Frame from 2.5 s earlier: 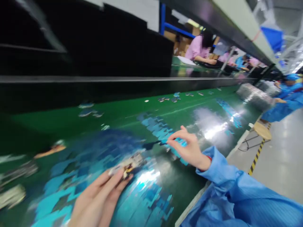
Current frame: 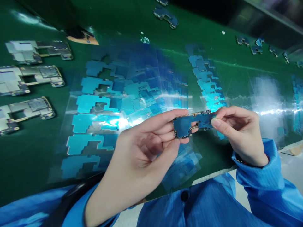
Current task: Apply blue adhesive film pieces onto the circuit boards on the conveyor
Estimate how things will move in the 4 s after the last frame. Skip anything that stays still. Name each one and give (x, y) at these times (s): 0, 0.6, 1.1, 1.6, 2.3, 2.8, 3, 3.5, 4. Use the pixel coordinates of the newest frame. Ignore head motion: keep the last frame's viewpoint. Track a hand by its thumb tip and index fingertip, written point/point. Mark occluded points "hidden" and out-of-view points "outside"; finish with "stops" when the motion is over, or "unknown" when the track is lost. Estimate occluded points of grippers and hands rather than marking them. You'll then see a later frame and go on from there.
phone circuit board: (193, 122) (193, 121) (189, 123) hidden (229, 36) (244, 31) stops
blue adhesive film piece: (193, 123) (193, 122) (189, 123) (197, 120) (229, 36) (244, 31) stops
clear plastic backing sheet: hidden hidden hidden hidden hidden (161, 112) (167, 114) (180, 103) (178, 102)
left hand: (191, 137)/(190, 113) (189, 132)/(189, 114) (190, 127)/(185, 118) (185, 124)/(180, 115) (160, 107)/(166, 109) (105, 90)/(94, 113) (135, 94)/(141, 119) (188, 124)/(171, 119) (175, 113)/(163, 110)
right hand: (210, 123)/(214, 121) (207, 124)/(213, 123) (204, 126)/(208, 126) (206, 115)/(210, 117) (232, 34)/(230, 42) (173, 136)/(165, 120) (182, 120)/(179, 111) (191, 116)/(188, 91) (190, 149)/(180, 149)

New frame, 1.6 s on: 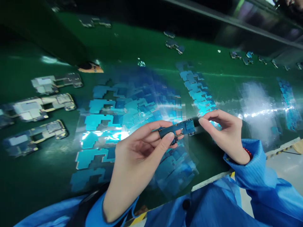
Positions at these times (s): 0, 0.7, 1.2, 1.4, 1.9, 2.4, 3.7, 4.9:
phone circuit board: (178, 131) (209, 55) (239, 64) stops
phone circuit board: (36, 137) (36, 137) (36, 137) (36, 137) (36, 137) (36, 137) (36, 137) (144, 124)
blue adhesive film piece: (178, 130) (209, 55) (239, 64) stops
blue adhesive film piece: hidden hidden hidden hidden hidden hidden (190, 130) (199, 122)
clear plastic backing sheet: hidden hidden (157, 123) (163, 124) (173, 113) (172, 113) hidden hidden
left hand: (177, 132)/(172, 125) (154, 120)/(160, 121) (109, 112)/(101, 131) (133, 112)/(139, 132) (180, 132)/(166, 129) (169, 124)/(159, 121) (176, 138)/(173, 153) (139, 114)/(135, 109)
right hand: (197, 122)/(200, 124) (213, 51)/(213, 57) (170, 144)/(162, 130) (177, 129)/(173, 121) (183, 125)/(178, 104) (184, 154)/(174, 156) (202, 131)/(205, 129) (211, 117)/(212, 116)

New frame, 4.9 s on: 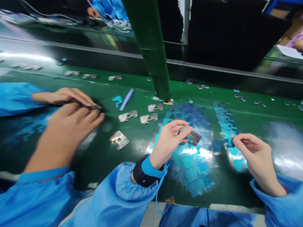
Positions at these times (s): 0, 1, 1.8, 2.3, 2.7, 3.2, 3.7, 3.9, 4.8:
phone circuit board: (190, 135) (205, 136) (209, 142) (208, 142) (208, 142) stops
blue adhesive film piece: (223, 144) (212, 141) (209, 141) (208, 141) stops
left hand: (191, 129)/(187, 126) (201, 143)/(201, 132) (207, 152)/(207, 139) (206, 153)/(206, 138) (205, 153)/(206, 138) (205, 152)/(206, 139) (206, 151)/(205, 139) (206, 151)/(205, 139) (204, 146)/(204, 142)
right hand: (232, 141)/(234, 142) (221, 142)/(223, 143) (220, 144)/(221, 142) (219, 145)/(220, 143) (219, 145)/(220, 143) (219, 145)/(220, 143) (219, 144)/(220, 143) (219, 144)/(220, 143) (216, 147)/(218, 146)

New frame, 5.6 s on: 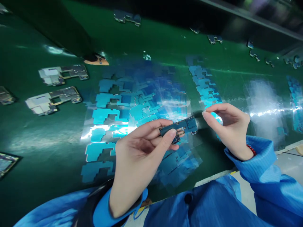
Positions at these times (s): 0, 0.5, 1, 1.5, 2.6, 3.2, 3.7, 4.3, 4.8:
phone circuit board: (179, 129) (180, 127) (190, 39) (241, 46) stops
blue adhesive film piece: (179, 129) (180, 127) (190, 39) (241, 46) stops
blue adhesive film piece: hidden hidden hidden hidden (140, 105) hidden hidden (160, 150) (155, 148)
clear plastic backing sheet: hidden hidden hidden (155, 142) (163, 137) (171, 148) (179, 158) (191, 169) (265, 106)
left hand: (178, 129)/(173, 124) (174, 124)/(169, 112) (135, 111)/(143, 104) (162, 117)/(164, 124) (163, 109)/(152, 112) (189, 141)/(191, 136) (183, 131)/(178, 115) (184, 133)/(170, 109) (178, 133)/(168, 110)
right hand: (203, 116)/(205, 115) (194, 119)/(195, 123) (182, 62)/(184, 49) (181, 131)/(171, 120) (197, 144)/(188, 131) (197, 126)/(189, 128) unknown

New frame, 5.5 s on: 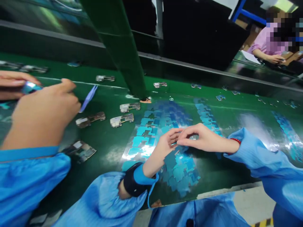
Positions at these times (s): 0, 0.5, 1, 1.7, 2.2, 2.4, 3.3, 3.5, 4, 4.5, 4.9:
phone circuit board: (160, 84) (160, 84) (160, 84) (174, 87) (188, 139) (187, 138) (192, 140) stops
blue adhesive film piece: (173, 151) (175, 150) (175, 109) (176, 74) (207, 134) (200, 140) (193, 143) stops
left hand: (191, 147)/(185, 132) (186, 141)/(183, 130) (179, 139)/(182, 131) (176, 130)/(177, 126) (189, 138)/(186, 134) (189, 139)/(186, 134) (189, 148)/(191, 136) (189, 149)/(191, 136) (187, 150)/(191, 136) (189, 149)/(191, 136) (189, 149)/(191, 135)
right hand: (178, 144)/(179, 147) (181, 143)/(185, 146) (175, 80)/(176, 78) (177, 94)/(179, 76) (215, 137)/(213, 131) (212, 139)/(211, 139) (202, 143)/(204, 140) stops

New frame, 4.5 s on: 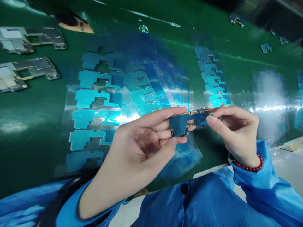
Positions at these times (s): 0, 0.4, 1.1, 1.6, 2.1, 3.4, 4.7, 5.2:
phone circuit board: (189, 121) (188, 121) (187, 121) (188, 121) (188, 120) (192, 118) outside outside
blue adhesive film piece: (189, 122) (188, 122) (188, 122) (188, 121) (188, 121) (193, 118) outside outside
clear sheet with blue films: (173, 101) (173, 101) (173, 101) (173, 101) (173, 101) (173, 101) (170, 106) (168, 114)
left hand: (185, 135)/(188, 110) (185, 135)/(188, 109) (185, 135)/(188, 110) (185, 136)/(187, 111) (185, 134)/(187, 111) (185, 118)/(182, 112) (24, 54)/(59, 96) (156, 97)/(157, 115)
right hand: (205, 119)/(210, 118) (205, 119)/(210, 119) (206, 119)/(210, 119) (205, 119)/(210, 119) (204, 120)/(210, 118) (204, 115)/(207, 114) (166, 108)/(156, 65) (177, 104)/(168, 93)

